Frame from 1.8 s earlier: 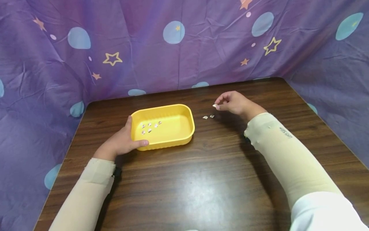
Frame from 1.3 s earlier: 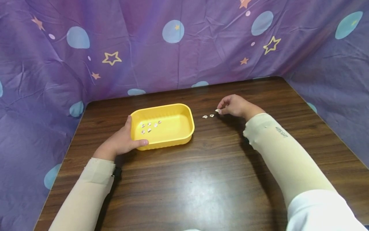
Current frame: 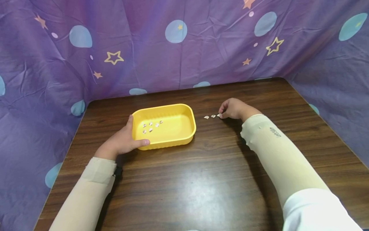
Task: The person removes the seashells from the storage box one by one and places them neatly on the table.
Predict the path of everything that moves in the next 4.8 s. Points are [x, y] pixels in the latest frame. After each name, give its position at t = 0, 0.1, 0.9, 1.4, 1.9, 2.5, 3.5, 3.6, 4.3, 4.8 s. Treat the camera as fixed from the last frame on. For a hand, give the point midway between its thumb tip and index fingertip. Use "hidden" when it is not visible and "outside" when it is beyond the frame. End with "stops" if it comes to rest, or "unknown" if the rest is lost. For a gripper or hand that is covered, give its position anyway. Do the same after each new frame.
right hand: [225, 116] [225, 116] [195, 105] [178, 108] [169, 111] [166, 117] [167, 124] [167, 124] [168, 125] [171, 128]

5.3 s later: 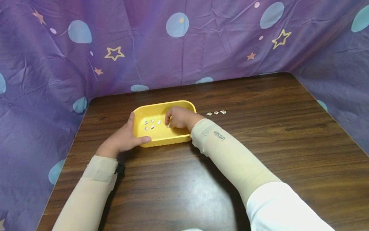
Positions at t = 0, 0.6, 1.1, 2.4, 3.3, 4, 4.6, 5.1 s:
small white seashell: [168, 126] [167, 127] [167, 127] [170, 109] [207, 111] [210, 119] stops
right hand: [174, 126] [174, 127] [174, 127] [177, 110] [213, 112] [217, 120] stops

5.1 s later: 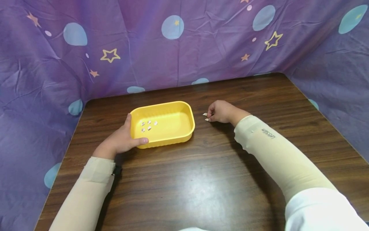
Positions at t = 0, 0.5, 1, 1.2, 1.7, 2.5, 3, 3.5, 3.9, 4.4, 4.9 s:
right hand: [215, 120] [214, 120] [211, 114] [204, 107] [182, 107] [163, 114] [161, 119] [161, 123] [162, 124] [163, 125] [167, 127]

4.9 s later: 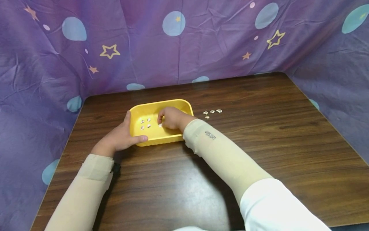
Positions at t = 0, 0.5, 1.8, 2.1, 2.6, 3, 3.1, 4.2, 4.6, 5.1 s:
small white seashell: [160, 125] [160, 126] [158, 126] [156, 124] [154, 120] [153, 116] [153, 115] [192, 99] [206, 103] [213, 112]
right hand: [167, 125] [167, 126] [165, 125] [163, 124] [161, 120] [160, 117] [160, 115] [199, 101] [212, 104] [220, 112]

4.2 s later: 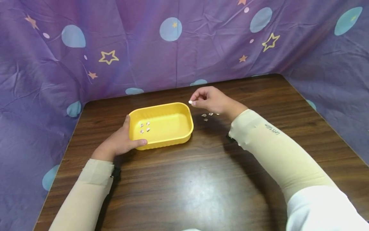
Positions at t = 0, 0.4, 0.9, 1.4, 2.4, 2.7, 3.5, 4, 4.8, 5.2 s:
small white seashell: [190, 102] [204, 105] [211, 114] [213, 117] stops
right hand: [197, 104] [210, 106] [218, 114] [219, 117] [219, 119] [218, 120] [214, 112] [192, 107] [159, 118] [154, 123]

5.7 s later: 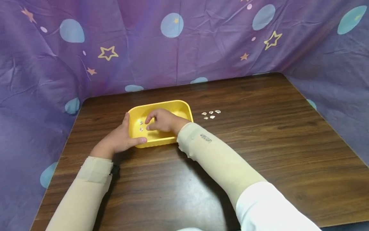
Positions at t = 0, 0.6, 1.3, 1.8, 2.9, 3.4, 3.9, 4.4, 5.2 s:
small white seashell: [147, 128] [147, 128] [154, 130] [153, 131] [153, 131] [153, 132] [153, 131] [149, 124] [176, 104]
right hand: [153, 126] [154, 128] [160, 130] [160, 131] [160, 132] [161, 132] [160, 132] [157, 125] [182, 106]

